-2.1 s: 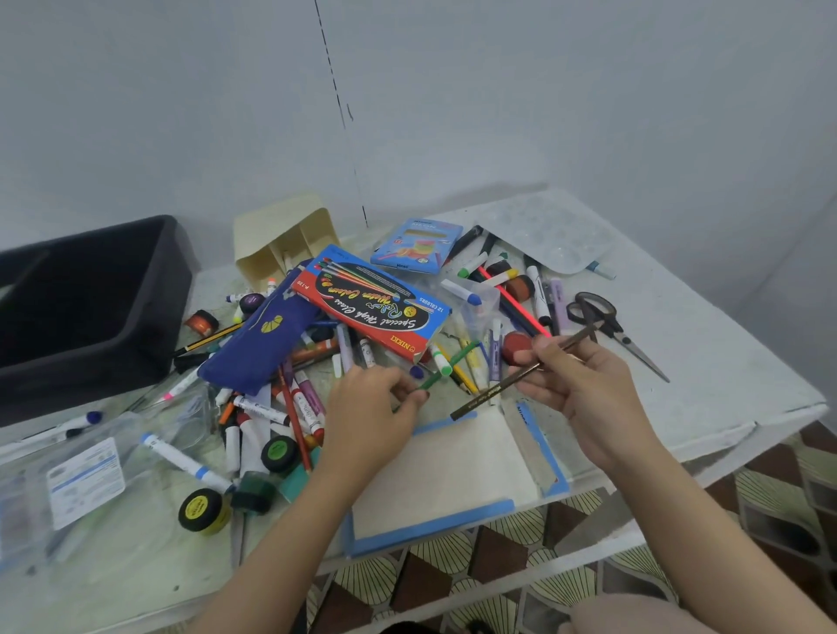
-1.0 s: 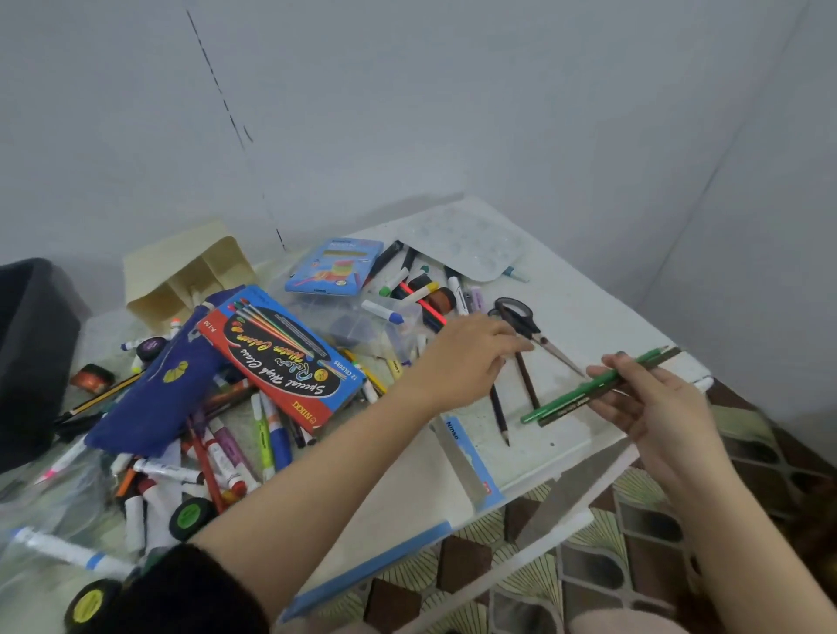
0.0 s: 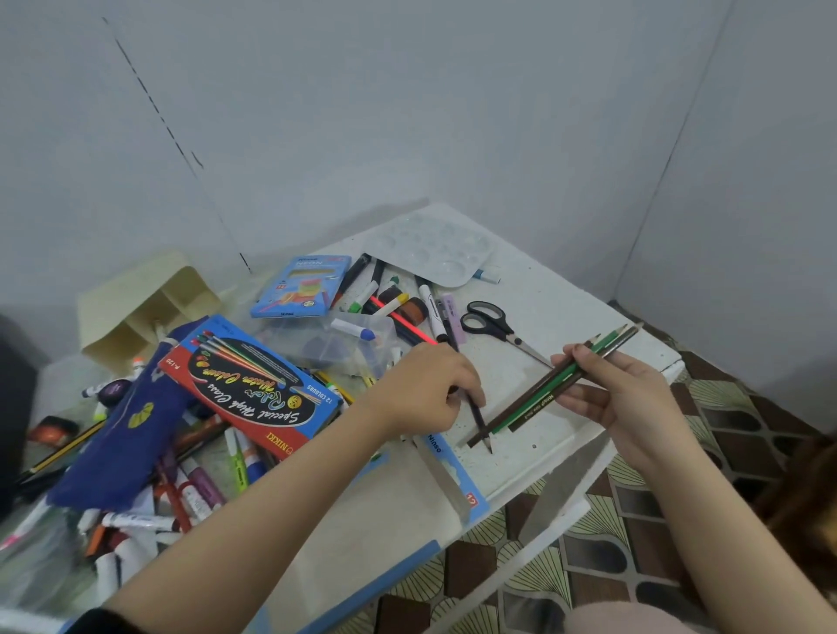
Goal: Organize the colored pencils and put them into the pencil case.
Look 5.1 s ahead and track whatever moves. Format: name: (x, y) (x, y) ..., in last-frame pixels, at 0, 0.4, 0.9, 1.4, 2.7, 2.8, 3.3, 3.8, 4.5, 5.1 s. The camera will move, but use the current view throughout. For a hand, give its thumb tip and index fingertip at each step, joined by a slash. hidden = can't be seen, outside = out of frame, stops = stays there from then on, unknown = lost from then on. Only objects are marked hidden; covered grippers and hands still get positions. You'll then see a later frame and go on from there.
olive brown pencil: (575, 378) (582, 390) (559, 340) (567, 312) (392, 438) (384, 468) (361, 534) (353, 555) (360, 566) (373, 569)
green pencil: (556, 380) (563, 393) (535, 344) (542, 320) (383, 432) (376, 462) (344, 531) (346, 556) (353, 563) (371, 563)
dark brown pencil: (530, 395) (530, 411) (501, 365) (511, 332) (371, 431) (354, 463) (326, 528) (337, 558) (341, 555) (344, 556)
dark purple pencil: (473, 409) (493, 373) (501, 330) (515, 321) (371, 421) (357, 451) (324, 519) (339, 547) (341, 547) (351, 539)
left hand: (459, 395)/(486, 404) (499, 374)/(498, 378) (511, 325)/(518, 313) (496, 324)/(507, 323) (346, 447)/(337, 479) (326, 476)/(325, 505) (302, 542)/(290, 583) outside/(313, 574) (329, 632)/(311, 545) (327, 632)/(304, 528)
right hand: (572, 349)/(561, 349) (581, 360)/(564, 360) (546, 322)/(536, 308) (551, 290)/(544, 284) (428, 393)/(408, 392) (412, 429)/(395, 430) (364, 531)/(373, 533) (379, 530)/(375, 529) (387, 526)/(377, 526) (394, 506)/(370, 505)

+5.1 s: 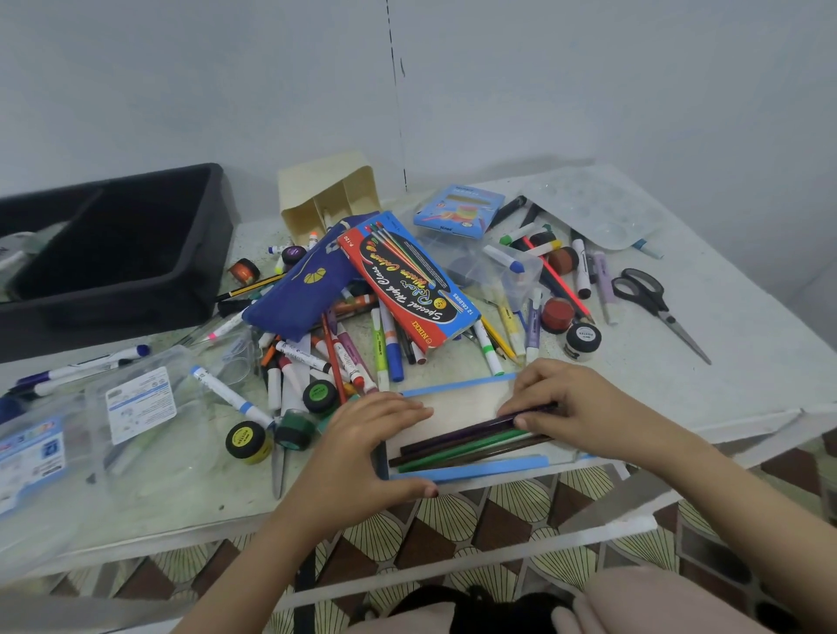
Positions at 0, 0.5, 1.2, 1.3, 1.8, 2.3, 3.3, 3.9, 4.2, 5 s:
dark brown pencil: (460, 442) (479, 453) stops
dark green pencil: hidden hidden hidden hidden hidden (580, 282) (702, 278) (674, 270) (712, 286) (692, 273)
navy pencil: hidden hidden hidden hidden hidden hidden (569, 292) (645, 252) (664, 289) (643, 280)
neon pink pencil: (558, 280) (558, 280) (558, 280) (558, 280) (558, 280) (558, 280) (558, 280) (558, 280) (584, 281) (677, 249)
left hand: (447, 485)/(439, 403) (444, 476)/(430, 413) (436, 463)/(449, 420) (435, 465)/(454, 423) (456, 397)/(467, 372) (507, 332)/(520, 318) (563, 278)/(573, 284) (638, 251)/(646, 249) (579, 265)/(590, 275) (648, 260)/(661, 259)
right hand: (512, 420)/(491, 411) (545, 456)/(519, 396) (588, 435)/(527, 417) (587, 438)/(528, 419) (603, 321)/(586, 315) (607, 297)/(615, 300) (727, 254)/(703, 251) (693, 248)/(676, 242) (731, 265)/(714, 264) (702, 252)/(699, 244)

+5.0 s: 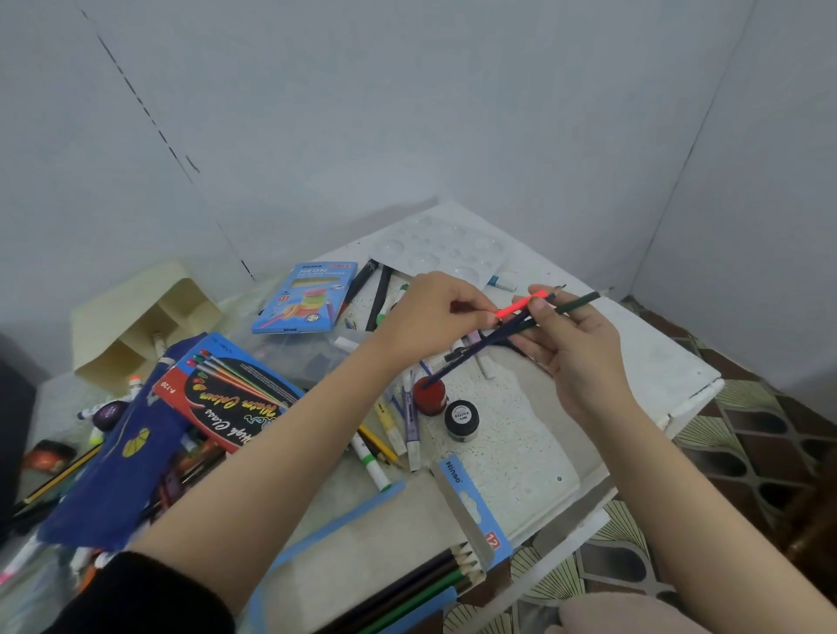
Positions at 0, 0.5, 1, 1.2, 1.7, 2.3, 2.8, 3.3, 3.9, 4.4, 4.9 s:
dark green pencil: (530, 322) (534, 340) (540, 366) (543, 369) (474, 391) (476, 389) (493, 379) (470, 402) (441, 420) (365, 495) (341, 590)
navy pencil: (490, 340) (500, 343) (502, 367) (504, 369) (441, 399) (444, 397) (466, 381) (441, 404) (441, 402) (374, 465) (354, 556)
neon pink pencil: (504, 311) (496, 337) (495, 362) (497, 362) (427, 395) (429, 400) (457, 376) (436, 399) (436, 394) (372, 459) (347, 556)
yellow pencil: (377, 442) (377, 442) (367, 446) (361, 414) (429, 361) (423, 408) (440, 378) (425, 403) (432, 386) (351, 459) (334, 553)
left hand: (489, 318)/(500, 313) (394, 420)/(390, 421) (375, 446)/(386, 436) (390, 424)/(395, 421) (448, 349)/(454, 343) (450, 368)/(454, 358) (412, 406)/(426, 416) (383, 383)/(424, 397) (349, 369)/(401, 369) (329, 482)/(318, 510) (313, 579)/(314, 592)
right hand: (531, 300)/(527, 292) (550, 311)/(545, 306) (550, 334)/(547, 329) (551, 336)/(546, 332) (479, 347)/(471, 337) (476, 347)/(465, 345) (500, 333)/(486, 329) (493, 339)/(474, 337) (459, 355)/(448, 349) (413, 415)/(392, 423) (401, 535)/(404, 543)

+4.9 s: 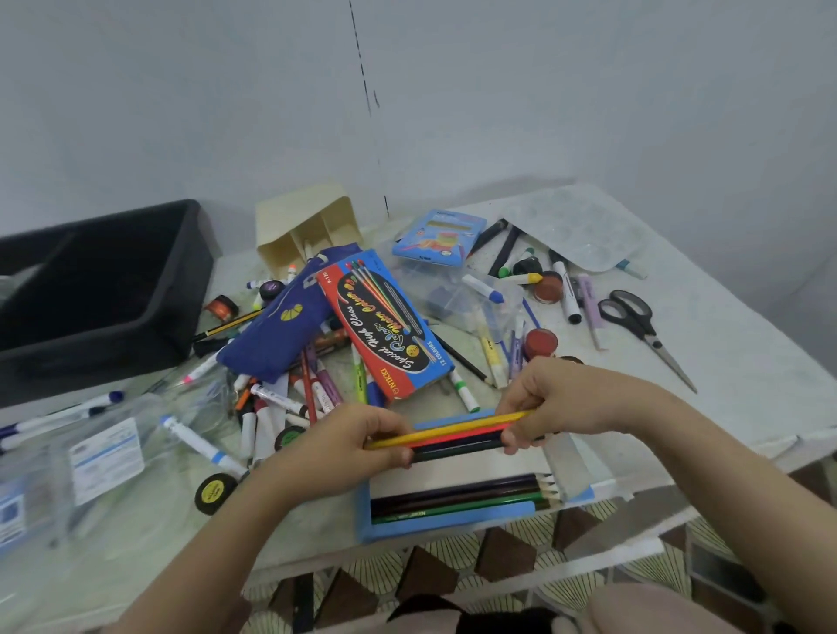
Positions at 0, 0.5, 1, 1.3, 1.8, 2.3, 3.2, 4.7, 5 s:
dark green pencil: (464, 448) (458, 483) stops
navy pencil: (460, 442) (466, 458) (456, 475) stops
neon pink pencil: (460, 435) (466, 449) (455, 464) stops
yellow pencil: (451, 429) (468, 440) (454, 456) stops
black pencil: (458, 356) (458, 356) (458, 356) (458, 356) (458, 356) (476, 367) (567, 330) (535, 352) (520, 356)
blue pencil: hidden hidden hidden hidden hidden hidden (411, 319) (411, 319) (393, 315)
red and blue watercolour pencil box: (385, 324) (385, 324) (385, 324) (385, 324) (385, 324) (385, 324) (385, 324) (315, 275) (313, 275)
dark blue fabric pouch: (284, 320) (284, 320) (284, 320) (284, 320) (284, 320) (284, 320) (284, 320) (267, 334) (276, 336)
left hand: (418, 452)/(417, 462) (418, 462)/(431, 440) (446, 524)/(437, 424) (447, 509)/(445, 428) (450, 517)/(447, 446) (471, 353)/(479, 356) (530, 347)/(530, 337) (366, 329)/(385, 313) (386, 316)/(390, 315)
right hand: (500, 444)/(503, 449) (496, 442)/(491, 438) (511, 467)/(477, 425) (503, 489)/(471, 426) (509, 492)/(482, 437) (613, 346)/(561, 341) (621, 321)/(611, 309) (551, 344)/(535, 334) (537, 343)/(523, 338)

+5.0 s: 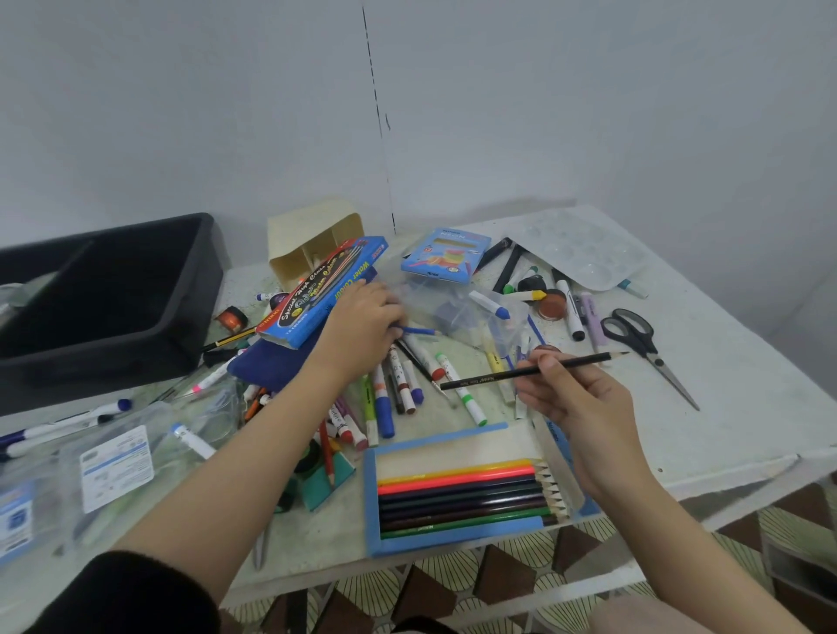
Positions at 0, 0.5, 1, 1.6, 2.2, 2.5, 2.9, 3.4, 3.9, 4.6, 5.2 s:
black pencil: (531, 370) (520, 351) (458, 366) (459, 425) (391, 407) (374, 401) (386, 396) (416, 400) (438, 425) (463, 430) (458, 425)
blue pencil: (403, 329) (481, 356) (423, 372) (405, 430) (336, 420) (325, 418) (340, 411) (384, 401) (401, 422) (433, 426) (427, 423)
red pencil: (324, 441) (324, 441) (324, 441) (250, 442) (148, 383) (170, 370) (233, 385) (279, 390) (330, 408) (384, 411) (378, 402)
red and blue watercolour pencil box: (322, 290) (322, 290) (322, 290) (322, 290) (322, 290) (322, 290) (322, 290) (322, 290) (322, 290) (279, 251) (280, 256)
dark blue fabric pouch: (281, 348) (281, 348) (281, 348) (281, 348) (281, 348) (281, 348) (281, 348) (281, 348) (281, 348) (279, 281) (281, 283)
left hand: (394, 330)/(398, 330) (474, 359)/(484, 346) (377, 392)/(395, 384) (337, 456)/(354, 456) (370, 324)/(377, 301) (386, 329)/(384, 309) (371, 356)/(388, 336) (358, 397)/(365, 428) (349, 379)/(363, 376) (234, 291)/(274, 269) (233, 315)/(257, 295)
right hand: (544, 359)/(529, 353) (514, 343)/(506, 335) (462, 356)/(450, 346) (465, 411)/(465, 406) (392, 395)/(383, 385) (375, 383)/(369, 384) (395, 376)/(377, 377) (426, 377)/(414, 375) (442, 392)/(432, 383) (469, 395)/(462, 388) (463, 394)/(456, 385)

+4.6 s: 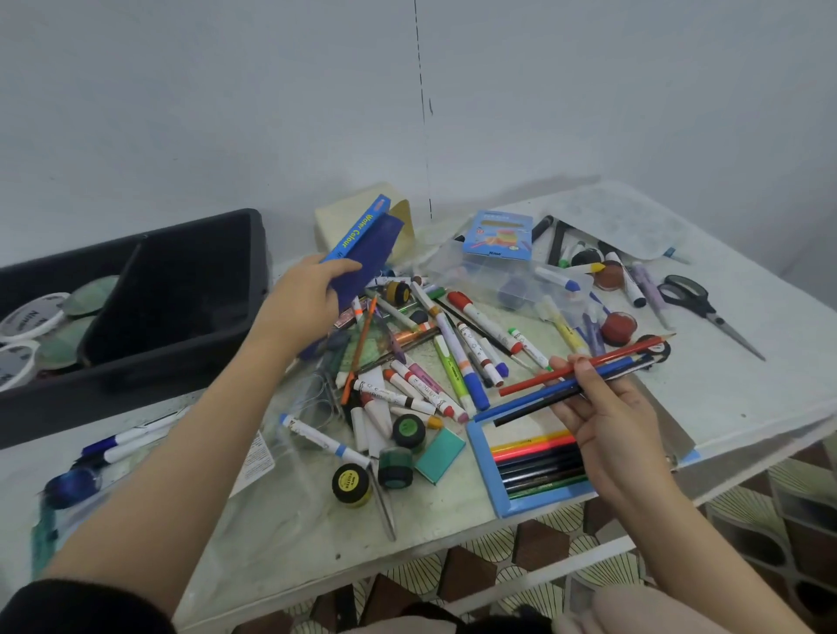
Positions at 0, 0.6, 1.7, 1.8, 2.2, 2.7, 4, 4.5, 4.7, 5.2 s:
black pencil: (575, 392) (568, 389) (569, 380) (557, 373) (523, 353) (573, 342) (578, 419) (568, 425) stops
blue pencil: (553, 390) (546, 388) (547, 378) (538, 373) (499, 363) (548, 342) (565, 411) (564, 418) stops
red pencil: (582, 366) (574, 363) (574, 355) (562, 350) (525, 323) (587, 321) (579, 402) (571, 411) stops
orange pencil: (360, 348) (360, 348) (390, 331) (406, 319) (495, 343) (560, 320) (576, 391) (562, 405) (566, 395) (568, 412)
red and blue watercolour pencil box: (351, 239) (352, 245) (344, 287) stops
dark blue fabric pouch: (360, 268) (360, 270) (352, 313) stops
left hand: (322, 280)/(354, 257) (319, 304)/(340, 284) (431, 277)/(432, 275) (446, 265)/(448, 261) (543, 272)/(546, 270) (425, 289)/(472, 295) (517, 400)/(517, 418) (533, 425)/(525, 392) (564, 461)/(524, 383) (568, 474)/(516, 397)
right hand: (580, 360)/(570, 353) (572, 359)/(562, 352) (571, 350)/(560, 344) (560, 344)/(549, 338) (513, 330)/(500, 324) (574, 313)/(570, 304) (603, 416)/(598, 417) (596, 405)/(593, 409) (602, 399)/(598, 401) (605, 401)/(599, 399)

